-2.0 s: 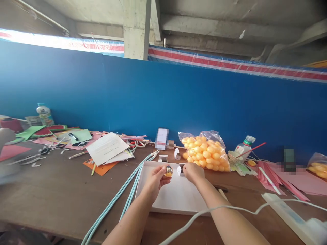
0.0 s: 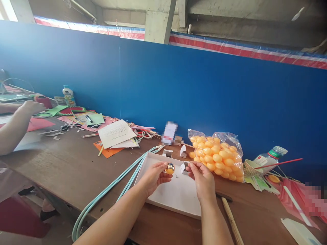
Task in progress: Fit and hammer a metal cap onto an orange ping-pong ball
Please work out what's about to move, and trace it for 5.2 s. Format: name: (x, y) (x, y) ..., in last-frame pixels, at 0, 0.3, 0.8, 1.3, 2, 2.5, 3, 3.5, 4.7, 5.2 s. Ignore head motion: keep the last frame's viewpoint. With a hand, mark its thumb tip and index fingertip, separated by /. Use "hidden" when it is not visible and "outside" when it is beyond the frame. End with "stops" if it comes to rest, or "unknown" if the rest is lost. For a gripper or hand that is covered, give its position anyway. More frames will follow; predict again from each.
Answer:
right hand: (191, 163)/(191, 163) (183, 169)/(182, 166) (182, 170)/(180, 170) (183, 169)/(180, 168) (183, 169)/(180, 167) (184, 170)/(184, 172) (180, 170)/(178, 171) stops

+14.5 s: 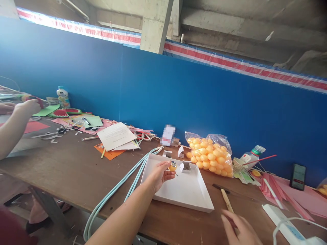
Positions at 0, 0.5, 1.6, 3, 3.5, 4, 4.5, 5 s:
right hand: (224, 216)/(222, 211) (180, 174)/(177, 174) (183, 169)/(182, 167) (179, 171)/(177, 170) stops

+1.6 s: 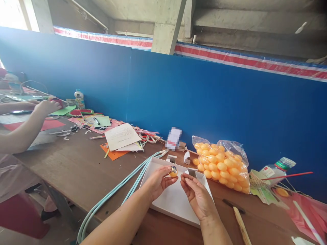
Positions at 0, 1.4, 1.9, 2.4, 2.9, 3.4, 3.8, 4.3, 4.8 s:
left hand: (172, 168)/(173, 168) (175, 171)/(175, 170) (176, 172)/(176, 172) stops
right hand: (186, 179)/(186, 175) (181, 180)/(179, 179) stops

